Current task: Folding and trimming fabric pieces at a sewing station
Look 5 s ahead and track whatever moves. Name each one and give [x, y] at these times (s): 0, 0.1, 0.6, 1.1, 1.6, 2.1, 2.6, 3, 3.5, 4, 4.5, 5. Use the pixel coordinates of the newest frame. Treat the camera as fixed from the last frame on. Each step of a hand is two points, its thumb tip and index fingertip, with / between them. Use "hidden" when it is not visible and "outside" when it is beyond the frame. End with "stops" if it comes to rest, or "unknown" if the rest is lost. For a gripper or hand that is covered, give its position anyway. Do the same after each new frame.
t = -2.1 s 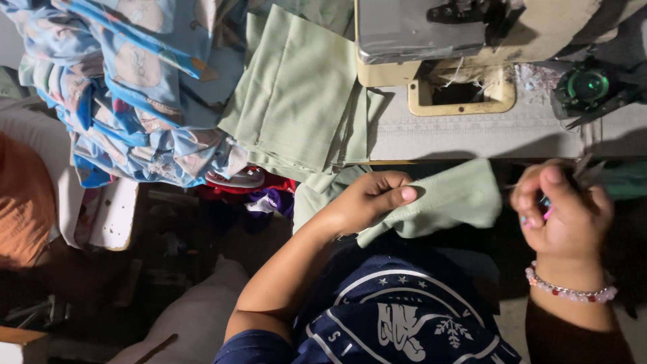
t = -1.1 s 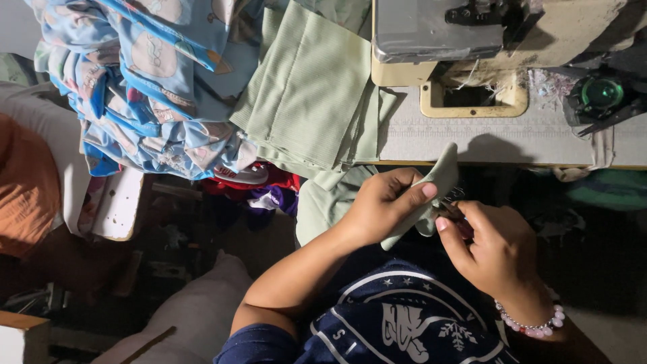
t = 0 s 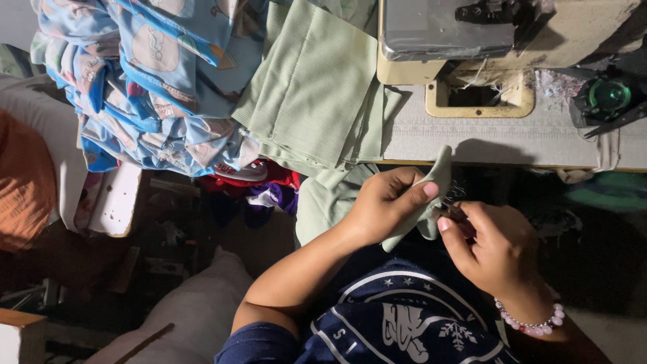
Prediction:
light green fabric piece: [429, 200] [431, 201] [431, 202] [437, 184] [442, 218] [432, 189] [444, 211] [420, 240] [441, 239] [408, 217] [363, 197] [345, 204]
small metal thread snips: [454, 213] [453, 214] [466, 224] [449, 212] [467, 235] [472, 231] [470, 240] [476, 227] [482, 214] [446, 202] [417, 193] [415, 189]
left hand: [434, 187]/[423, 201] [435, 187]/[424, 201] [433, 182]/[419, 198] [436, 183]/[429, 194] [453, 198]/[446, 205] [437, 182]/[414, 199] [450, 196]/[444, 199] [443, 212]/[432, 220] [403, 248]/[396, 236] [406, 229]/[387, 219] [344, 211]/[335, 203] [317, 201]/[319, 189]
right hand: [447, 211]/[449, 210] [447, 212]/[451, 212] [455, 227]/[464, 221] [442, 213]/[451, 214] [449, 233]/[463, 224] [450, 216]/[450, 203] [453, 233]/[447, 242] [485, 227]/[482, 232] [457, 221]/[454, 214] [412, 234]/[422, 223] [394, 201]/[404, 198] [403, 194]/[399, 184]

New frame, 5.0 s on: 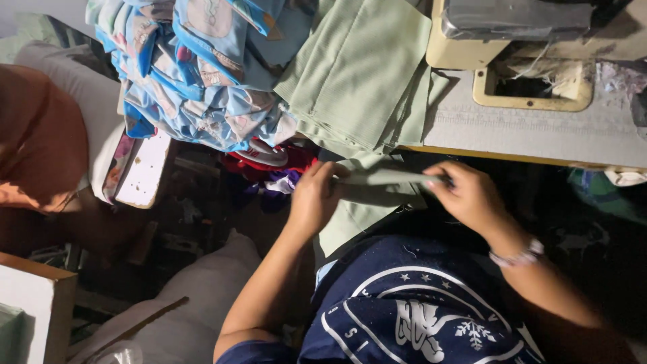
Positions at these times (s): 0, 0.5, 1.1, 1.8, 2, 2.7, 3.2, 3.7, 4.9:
light green fabric piece: [382, 186] [369, 204] [349, 193] stops
light green fabric piece: [358, 69] [358, 69] [372, 61] [440, 63] [485, 154] [448, 177] [445, 181] [444, 193] [449, 181]
small metal thread snips: [445, 182] [455, 193] [467, 207] [522, 192] [532, 168] [472, 195] [469, 194] [468, 192] [495, 186]
left hand: [343, 187]/[347, 175] [366, 221]/[353, 220] [340, 48]/[335, 38] [393, 105]/[400, 97] [445, 172]/[447, 151] [457, 167]/[426, 181] [458, 168]/[424, 182] [466, 172]/[437, 186] [454, 169]/[460, 171]
right hand: [431, 186]/[429, 176] [420, 216]/[417, 204] [449, 207]/[447, 194] [471, 181]/[517, 131] [480, 170]/[499, 140] [465, 203]/[475, 189] [463, 201]/[473, 188] [462, 200]/[471, 187] [484, 185]/[497, 176]

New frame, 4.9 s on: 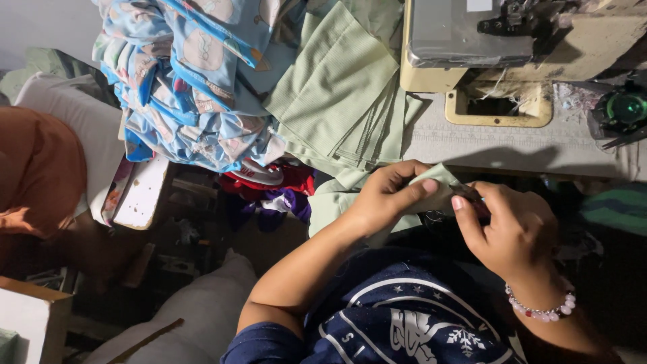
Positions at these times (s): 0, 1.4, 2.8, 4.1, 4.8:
light green fabric piece: [429, 194] [429, 202] [434, 215] [440, 183] [433, 228]
small metal thread snips: [471, 198] [465, 199] [468, 216] [487, 222] [499, 218]
left hand: [431, 183]/[437, 185] [443, 184]/[437, 196] [446, 193]/[434, 207] [446, 187]/[426, 198] [453, 205]/[437, 216]
right hand: [461, 198]/[473, 189] [458, 203]/[470, 198] [459, 224]/[466, 211] [461, 215]/[462, 202] [509, 217]/[498, 228]

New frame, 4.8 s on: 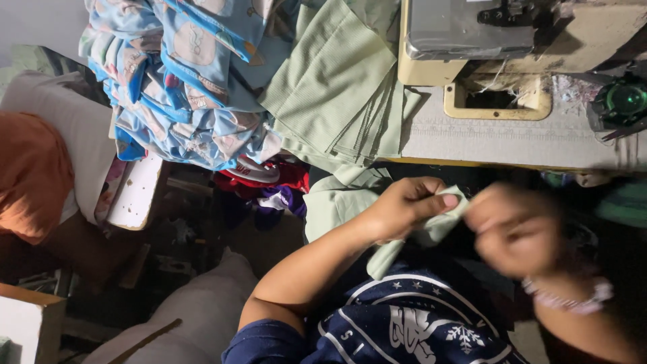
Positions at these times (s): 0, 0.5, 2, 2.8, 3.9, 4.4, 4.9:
light green fabric piece: [433, 224] [427, 211] [429, 215] [429, 205] [433, 199] [432, 199] [433, 206]
small metal thread snips: [499, 213] [508, 210] hidden [462, 220] hidden [449, 218] [451, 222]
left hand: [453, 201]/[437, 212] [441, 185]/[427, 201] [452, 190]/[425, 202] [439, 190]/[413, 205] [437, 178]/[429, 185] [443, 180]/[434, 191] [450, 187]/[444, 198]
right hand: [508, 212]/[498, 224] [473, 199]/[473, 179] [565, 181]/[551, 184] [455, 226]/[462, 216] [458, 250]/[478, 249] [438, 217]/[449, 211] [439, 220]/[449, 215]

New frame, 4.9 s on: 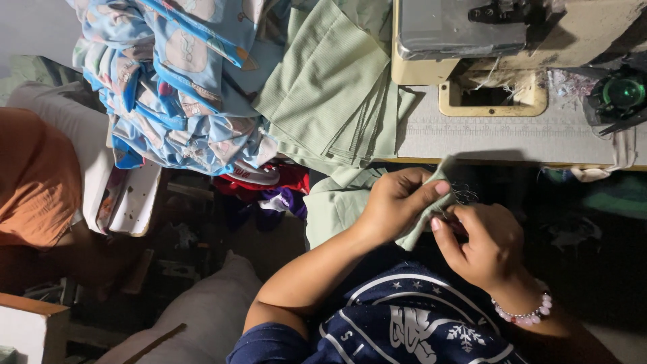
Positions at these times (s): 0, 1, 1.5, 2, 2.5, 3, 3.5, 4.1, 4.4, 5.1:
light green fabric piece: [431, 204] [434, 201] [434, 204] [429, 204] [432, 205] [434, 205] [431, 198] [429, 198] [430, 223] [426, 211]
small metal thread snips: [449, 219] [462, 229] [502, 203] [504, 209] [461, 209] [461, 209] [510, 241] [475, 220] [470, 221] [459, 224]
left hand: [448, 185]/[441, 196] [442, 173]/[432, 190] [446, 185]/[435, 197] [432, 195]/[416, 208] [432, 197]/[421, 211] [438, 197]/[423, 212] [436, 189]/[441, 198] [439, 195]/[426, 207] [445, 199]/[441, 212] [438, 191]/[421, 210]
right hand: [437, 218]/[447, 213] [449, 208]/[450, 202] [459, 204]/[469, 169] [477, 204]/[488, 182] [454, 215]/[464, 207] [454, 213]/[463, 204] [479, 238]/[495, 235] [456, 209]/[455, 218] [456, 233]/[451, 239] [454, 208]/[447, 204]

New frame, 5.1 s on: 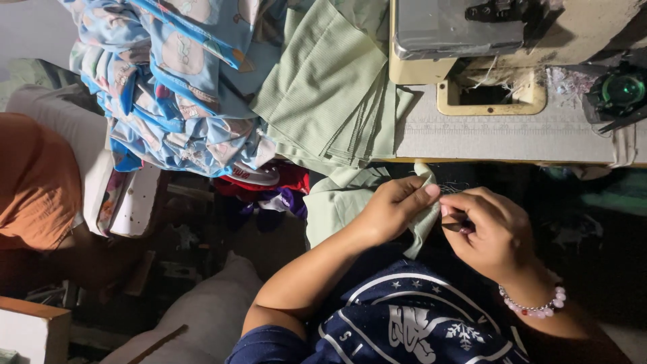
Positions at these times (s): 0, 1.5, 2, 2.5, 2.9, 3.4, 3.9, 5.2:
light green fabric piece: [425, 210] [420, 208] [421, 208] [425, 213] [416, 188] [427, 213] [425, 243] [412, 217]
small metal thread snips: [458, 223] [495, 216] [455, 210] [457, 214] [489, 222] [469, 233] hidden [486, 199]
left hand: [437, 190]/[420, 210] [428, 183]/[414, 203] [430, 186]/[412, 206] [436, 190]/[421, 208] [429, 184]/[417, 199] [438, 194]/[422, 206] [446, 213]/[436, 233] [358, 212]/[362, 197]
right hand: [453, 207]/[446, 203] [462, 213]/[464, 210] [448, 220]/[460, 206] [446, 221]/[460, 205] [449, 220]/[457, 205] [447, 225]/[443, 228] [489, 225]/[478, 234] [460, 207]/[465, 195]

